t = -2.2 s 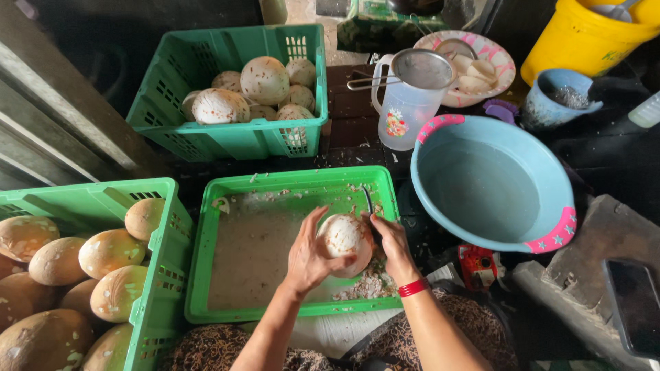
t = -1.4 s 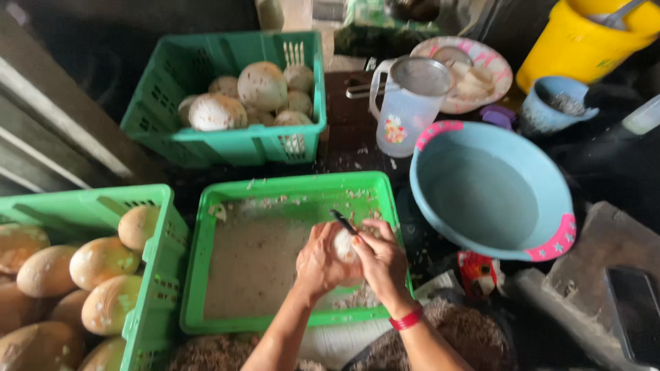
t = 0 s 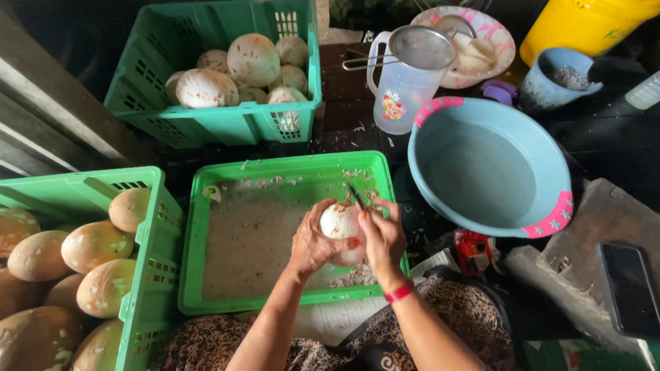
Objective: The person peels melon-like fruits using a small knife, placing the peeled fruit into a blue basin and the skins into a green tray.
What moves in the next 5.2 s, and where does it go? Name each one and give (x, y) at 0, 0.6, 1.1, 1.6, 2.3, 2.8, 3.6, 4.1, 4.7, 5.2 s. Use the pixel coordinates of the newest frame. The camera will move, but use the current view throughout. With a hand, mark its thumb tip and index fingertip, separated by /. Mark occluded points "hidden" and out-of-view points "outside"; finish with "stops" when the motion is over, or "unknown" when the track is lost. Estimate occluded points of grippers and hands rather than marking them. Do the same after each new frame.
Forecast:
small black-handled knife: (357, 199) (341, 203) (365, 195) (335, 223) (342, 201) (363, 191) (339, 215) (364, 193) (368, 193) (333, 213)
left hand: (360, 242)/(333, 198) (358, 245)/(335, 204) (359, 265)/(350, 207) (358, 243)/(342, 197) (363, 247)/(343, 203) (358, 266)/(354, 205) (359, 254)/(347, 203) (368, 258)/(349, 203) (352, 249)/(314, 205) (355, 238)/(336, 194)
right hand: (364, 213)/(358, 207) (349, 215)/(349, 217) (364, 209)/(355, 205) (347, 233)/(341, 226) (353, 216)/(352, 220) (363, 204)/(355, 203) (343, 225)/(342, 221) (369, 202)/(363, 204) (365, 204)/(359, 198) (343, 222)/(343, 223)

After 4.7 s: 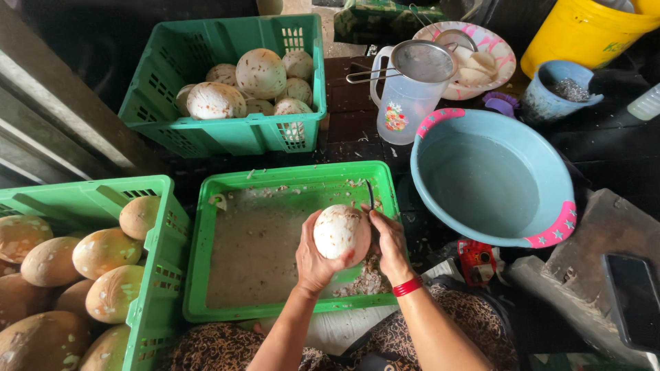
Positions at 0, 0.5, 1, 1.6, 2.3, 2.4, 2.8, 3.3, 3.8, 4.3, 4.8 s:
small black-handled knife: (371, 200) (336, 219) (357, 204) (332, 214) (359, 205) (355, 207) (367, 208) (372, 204) (371, 208) (369, 207) (361, 213)
round white peeled fruit: (341, 233) (346, 225) (346, 240) (345, 240) (347, 239) (346, 241) stops
left hand: (355, 255)/(318, 212) (358, 245)/(340, 201) (364, 275)/(348, 218) (364, 274)/(346, 220) (366, 268)/(341, 216) (365, 270)/(340, 219) (366, 270)/(340, 217) (362, 273)/(344, 222) (365, 275)/(344, 232) (348, 279)/(316, 239) (355, 285)/(343, 232)
right hand: (368, 212)/(363, 205) (346, 229)/(346, 230) (363, 219)/(355, 214) (348, 228)/(347, 226) (361, 219)/(357, 213) (356, 221)/(352, 218) (363, 219)/(356, 224) (373, 220)/(362, 214) (373, 222)/(360, 223) (373, 221)/(360, 217) (365, 227)/(358, 227)

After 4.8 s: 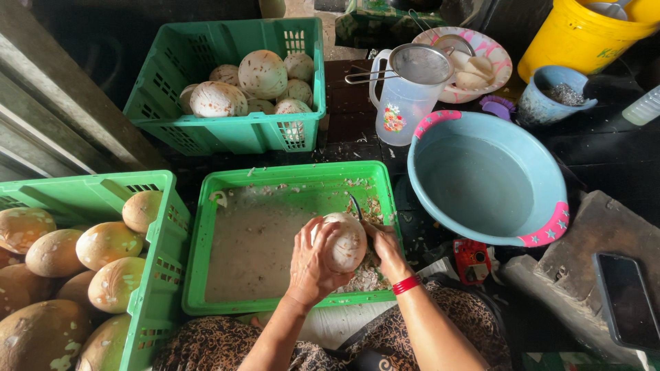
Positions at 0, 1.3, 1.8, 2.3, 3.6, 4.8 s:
small black-handled knife: (358, 210) (367, 203) (334, 222) (362, 205) (458, 175) (496, 196)
round white peeled fruit: (341, 242) (343, 242) (341, 238) (346, 243) (412, 176) (477, 174)
small steel wool scrubber: hidden hidden hidden hidden (451, 202) (481, 207)
left hand: (351, 280)/(340, 228) (360, 278)/(338, 231) (360, 265)/(343, 214) (353, 279)/(352, 226) (407, 195)/(387, 149) (484, 177)/(479, 172)
right hand: (362, 224)/(355, 225) (368, 216)/(358, 214) (349, 239)/(343, 232) (366, 220)/(351, 224) (456, 179)/(440, 177) (500, 194)/(492, 187)

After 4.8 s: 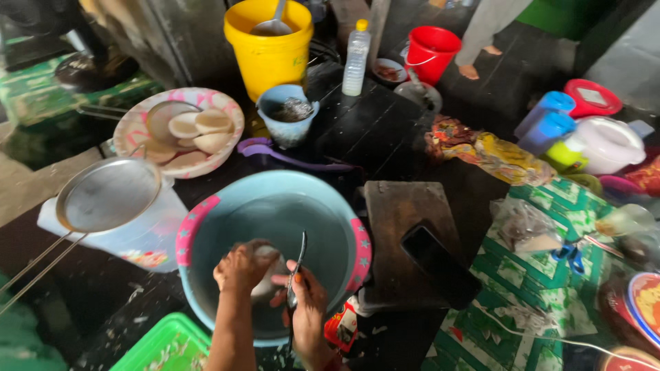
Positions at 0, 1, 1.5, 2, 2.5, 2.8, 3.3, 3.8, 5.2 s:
small black-handled knife: (297, 273) (303, 273) (297, 286) (302, 294) (322, 286) (325, 287) (314, 292) (311, 283) (308, 285)
round white peeled fruit: (262, 271) (289, 273) (289, 272) (279, 276) (278, 279) (271, 266) (266, 264) (268, 271) outside
small steel wool scrubber: (293, 297) (293, 300) (293, 302) (300, 301) (319, 294) (321, 293) (312, 297) (309, 298) (303, 299)
left hand: (276, 253)/(271, 244) (270, 255)/(269, 276) (300, 283)/(307, 267) (242, 266)/(250, 270) (273, 250)/(263, 257) (223, 263)/(236, 262) (294, 262)/(259, 236) (292, 282)/(268, 245) outside
right hand: (297, 274)/(288, 262) (301, 278)/(291, 270) (301, 281)/(292, 273) (307, 281)/(298, 272) (328, 276)/(321, 266) (329, 273)/(323, 265) (320, 279)/(312, 272) (315, 279)/(307, 270) (303, 280)/(301, 272)

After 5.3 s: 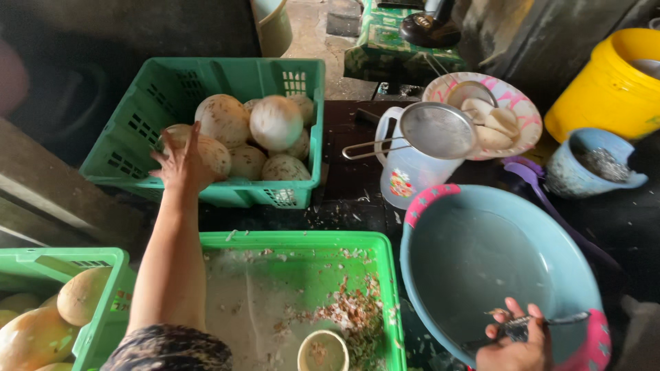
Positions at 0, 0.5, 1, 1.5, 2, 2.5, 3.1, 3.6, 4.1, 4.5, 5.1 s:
small black-handled knife: (531, 326) (525, 325) (525, 325) (520, 313) (367, 315) (354, 367) outside (366, 353) (358, 358) (351, 361) (353, 359)
oval white fruit with brown flecks: (200, 156) (192, 148) (200, 157) (181, 155) outside outside outside (316, 354) (317, 346) (317, 337) (318, 343)
small steel wool scrubber: (516, 331) (511, 331) (507, 330) (501, 321) hidden hidden hidden hidden hidden hidden hidden
left hand: (226, 178)/(196, 122) (208, 156)/(170, 128) (217, 172)/(195, 133) (188, 172)/(151, 131) outside/(320, 329) outside/(321, 333) outside/(317, 328) outside/(317, 309) (315, 340)/(317, 301) (314, 338)/(315, 293) (314, 344)/(316, 299)
right hand: (535, 316)/(536, 309) (530, 318)/(529, 308) (522, 318)/(525, 308) (505, 307)/(517, 299) (370, 328)/(364, 314) outside outside outside/(353, 363) outside outside outside

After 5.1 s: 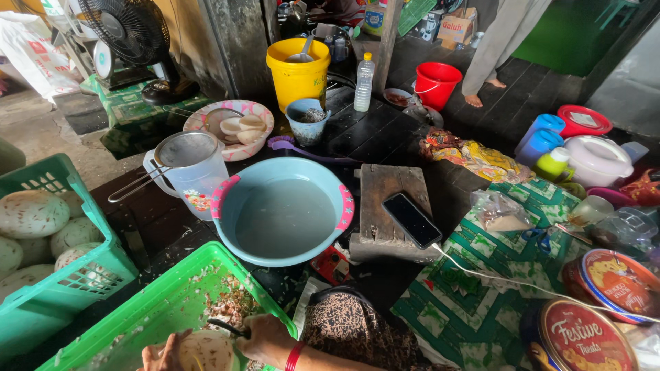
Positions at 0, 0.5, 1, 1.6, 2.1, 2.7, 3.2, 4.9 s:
small black-handled knife: (229, 328) (225, 318) (206, 327) (180, 328) (169, 318) (170, 324) (171, 349) (203, 313)
oval white fruit with brown flecks: (206, 351) (209, 353) outside outside (177, 367) (177, 370) outside (190, 369)
left hand: (208, 358)/(185, 325) (210, 365)/(189, 326) (219, 370)/(145, 366) outside/(138, 353) outside/(164, 346) stops
right hand: (241, 340)/(250, 342) (233, 337)/(238, 336) (210, 330)/(203, 331) (189, 337)/(191, 348) (181, 342)/(182, 346) (181, 335)/(188, 335) (183, 348)/(178, 346) (212, 326)/(200, 329)

